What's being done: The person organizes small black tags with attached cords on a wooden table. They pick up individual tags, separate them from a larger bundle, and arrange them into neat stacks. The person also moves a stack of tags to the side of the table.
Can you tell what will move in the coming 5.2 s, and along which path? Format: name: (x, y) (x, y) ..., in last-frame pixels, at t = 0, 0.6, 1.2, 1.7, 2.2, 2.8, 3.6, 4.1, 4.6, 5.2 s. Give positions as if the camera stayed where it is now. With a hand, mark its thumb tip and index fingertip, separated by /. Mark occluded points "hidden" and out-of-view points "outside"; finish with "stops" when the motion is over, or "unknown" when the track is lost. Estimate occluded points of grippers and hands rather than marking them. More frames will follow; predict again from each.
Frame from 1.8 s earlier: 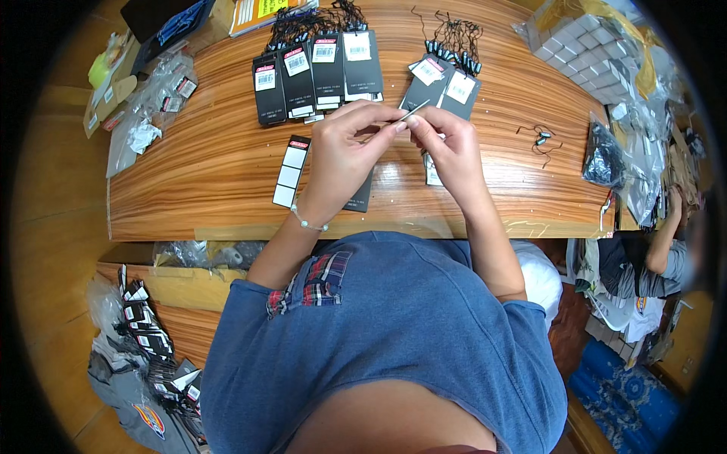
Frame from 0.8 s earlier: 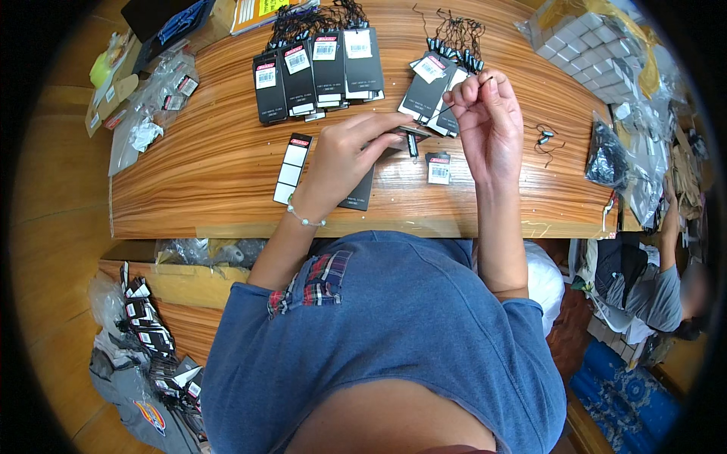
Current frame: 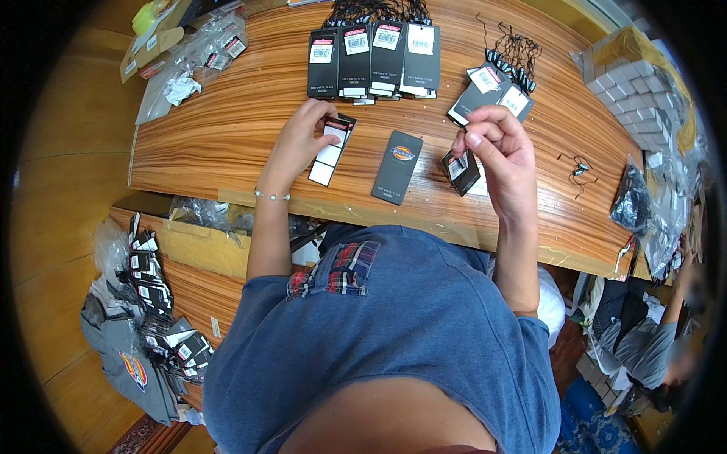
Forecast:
black hang tag with barcode label and cord: (460, 170) (458, 176) (454, 167) (461, 173) (461, 166) (464, 151) (461, 155) (438, 146) (449, 142) (436, 169)
narrow tag with white panels: (331, 151) (329, 152) (416, 156) (434, 132) (439, 124) (412, 103) (437, 150) hidden hidden hidden
left hand: (337, 138)/(336, 117) (326, 122)/(320, 109) (429, 137)/(426, 116) (440, 133)/(443, 120) (449, 130)/(450, 117) (437, 130)/(445, 128) (451, 127)/(448, 121) (446, 111)/(450, 103) (448, 124)/(462, 104) (453, 141)/(470, 134)
right hand: (471, 133)/(470, 118) (454, 139)/(448, 124) (447, 135)/(454, 120) (461, 138)/(463, 122) (462, 126)/(463, 112) (513, 100)/(502, 102) (543, 98)/(535, 95) (479, 123)/(477, 114) (485, 121)/(489, 112) (474, 144)/(475, 131)

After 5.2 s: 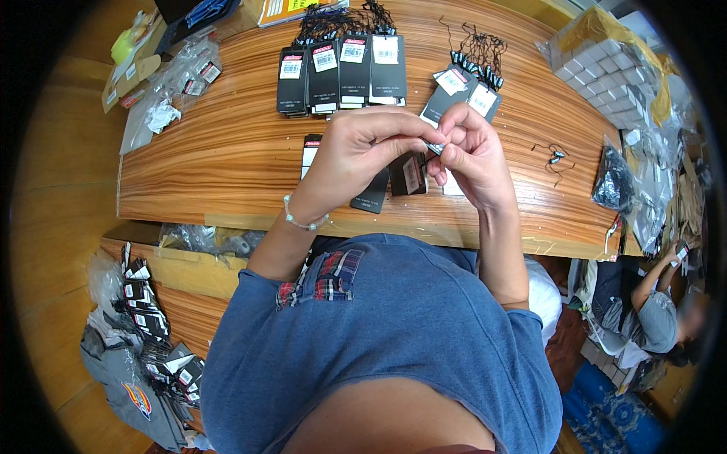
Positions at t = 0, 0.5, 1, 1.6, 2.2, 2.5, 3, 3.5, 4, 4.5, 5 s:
black hang tag with barcode label and cord: (408, 174) (425, 166) (461, 127) (466, 118) (475, 113) stops
black logo hang tag: (373, 191) (373, 191) (373, 191) (373, 191) (373, 191) (383, 167) (365, 170) (472, 179) (484, 166) (486, 167) (509, 181)
small barcode label: (453, 179) (453, 179) (453, 179) (453, 179) (453, 179) (452, 177) (455, 182) (433, 175) (426, 161) (431, 165) (491, 183)
black cord with plastic seal: (558, 154) (558, 154) (558, 154) (558, 154) (558, 154) (558, 154) (558, 154) (558, 154) (560, 156) (579, 145) (523, 156)
left hand: (419, 145)/(434, 136) (431, 149)/(433, 122) (474, 112)/(477, 91) (466, 105)/(461, 69) (363, 180)/(363, 145) (373, 178)/(379, 137) (364, 152)/(366, 137) (420, 171)/(413, 164) (416, 155)/(414, 139) (422, 159)/(421, 146) (488, 181)/(493, 173)
right hand: (440, 145)/(440, 132) (477, 121)/(464, 125) (574, 69)/(554, 72) (495, 26)/(487, 30) (489, 108)/(484, 97) (459, 186)/(467, 165) (462, 178)/(465, 170) (443, 169)/(455, 156) (565, 150)/(568, 149) (586, 145)/(581, 142) (532, 155)/(527, 148)

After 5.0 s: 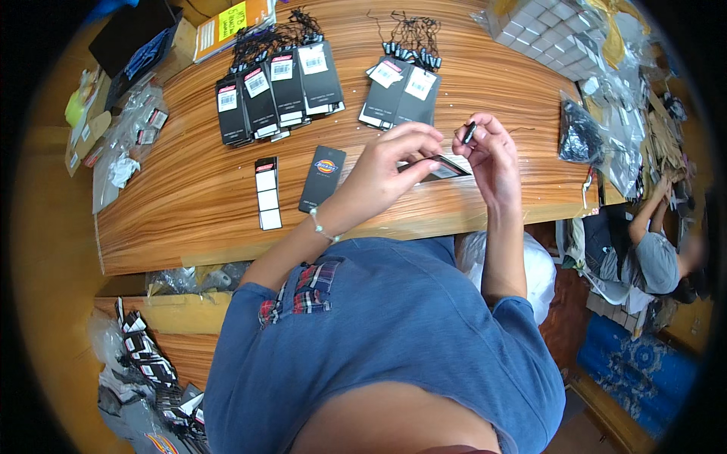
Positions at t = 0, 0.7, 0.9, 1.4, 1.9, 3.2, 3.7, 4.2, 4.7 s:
black logo hang tag: (437, 168) (432, 167) (426, 175) (385, 143) (389, 142) (363, 176) (339, 172) (354, 174) (359, 175)
small barcode label: (438, 169) (431, 175) (429, 177) (389, 138) (391, 136) (363, 164) (340, 170) (360, 174) (362, 171)
black cord with plastic seal: (468, 133) (445, 143) (440, 151) (422, 149) (404, 178) (368, 160) (337, 177) (358, 175) (359, 175)
narrow tag with white panels: (268, 193) (268, 193) (268, 193) (268, 193) (268, 193) (268, 193) (265, 194) (313, 165) (321, 161)
left hand: (437, 167)/(440, 157) (432, 171)/(434, 160) (427, 177)/(427, 165) (379, 136)/(379, 118) (383, 137)/(386, 125) (360, 159)/(365, 134) (262, 178)/(250, 157) (334, 142)/(327, 129) (346, 143)/(344, 126)
right hand: (479, 129)/(473, 123) (462, 132)/(465, 125) (486, 114)/(486, 105) (440, 139)/(446, 123) (405, 138)/(415, 128) (436, 94)/(429, 89) (380, 143)/(375, 124) (357, 140)/(360, 126) (368, 134)/(373, 123)

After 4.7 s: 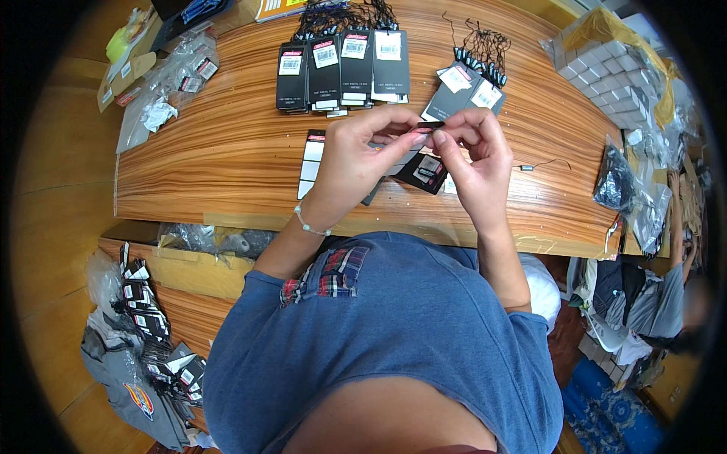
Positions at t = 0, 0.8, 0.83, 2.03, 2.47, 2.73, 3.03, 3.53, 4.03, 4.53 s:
black logo hang tag: (423, 171) (425, 171) (419, 168) (409, 147) (434, 157) (427, 160) (416, 180) (441, 156) (451, 118) (445, 96)
small barcode label: (427, 169) (430, 170) (430, 170) (413, 148) (424, 155) (430, 159) (439, 142) (450, 121) (459, 105) (455, 80)
black cord with plastic seal: (425, 173) hidden hidden (430, 133) (436, 130) (436, 133) (444, 155) (495, 109) (508, 80) (472, 61)
narrow tag with white panels: (406, 150) (401, 97) (399, 104) (435, 177) hidden hidden hidden hidden (458, 152) hidden
left hand: (418, 137)/(420, 120) (424, 146)/(433, 141) (422, 147)/(432, 142) (420, 130)/(418, 119) (422, 126)/(423, 118) (423, 129)/(426, 125) (433, 150)/(436, 146) (443, 142)/(444, 111) (455, 103)/(463, 86) (454, 82)/(458, 55)
right hand: (441, 134)/(447, 125) (472, 119)/(463, 119) (483, 115)/(475, 114) (452, 135)/(449, 126) (450, 136)/(455, 130) (445, 136)/(453, 130) (446, 151)/(446, 141) (491, 114)/(477, 114) (563, 53)/(550, 58) (501, 7)/(490, 10)

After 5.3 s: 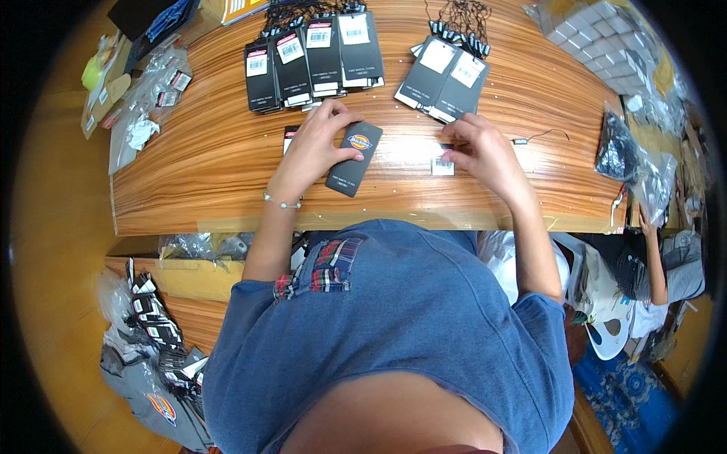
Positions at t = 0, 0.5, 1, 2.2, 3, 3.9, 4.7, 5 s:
black logo hang tag: (353, 159) (345, 160) (408, 177) (411, 153) (406, 154) (386, 118) (401, 159) (401, 176)
small barcode label: (442, 160) (441, 161) (409, 167) (413, 146) (408, 144) (421, 136) (406, 142) (404, 151)
black cord with plastic seal: (520, 141) (520, 141) (520, 141) (449, 152) (442, 155) (428, 146) (417, 140) (413, 142)
left hand: (358, 159)/(360, 118) (349, 135)/(344, 109) (395, 156)/(395, 131) (405, 144)/(401, 128) (406, 142)/(402, 127) (406, 140)/(417, 132) (407, 133)/(415, 113) (404, 134)/(408, 121)
right hand: (452, 152)/(453, 134) (443, 163)/(450, 147) (419, 161)/(430, 137) (434, 149)/(438, 143) (426, 141)/(430, 135) (434, 130)/(429, 120) (529, 87)/(518, 80) (523, 89)/(510, 81)

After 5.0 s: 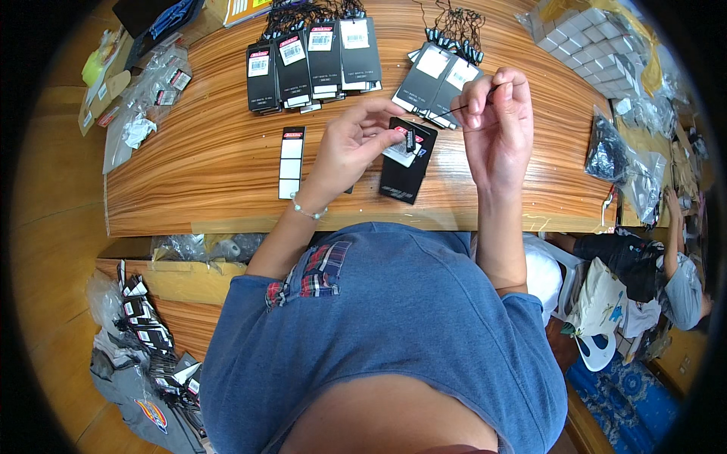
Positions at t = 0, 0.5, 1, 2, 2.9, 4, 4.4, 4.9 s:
black logo hang tag: (407, 160) (406, 171) (426, 160) (387, 173) (394, 162) (426, 144) (423, 144) (402, 149)
small barcode label: (402, 148) (402, 148) (417, 149) hidden hidden hidden hidden (409, 146)
black cord with plastic seal: (410, 141) (408, 146) (432, 161) (376, 200) (376, 191) (426, 107) (415, 100) (408, 136)
narrow tag with white panels: (291, 162) (291, 162) (291, 164) (397, 118) (351, 88) (369, 120) (429, 175) (389, 181)
left hand: (401, 133)/(405, 122) (410, 159)/(404, 128) (294, 160)/(285, 126) (393, 122)/(394, 104) (395, 121)/(406, 112) (397, 123)/(391, 111) (429, 150)/(414, 104) (416, 136)/(412, 126)
right hand: (514, 88)/(502, 81) (508, 93)/(497, 83) (508, 105)/(497, 93) (419, 118)/(424, 113) (431, 101)/(416, 93) (487, 74)/(477, 70) (464, 80)/(453, 76) (512, 78)/(497, 68)

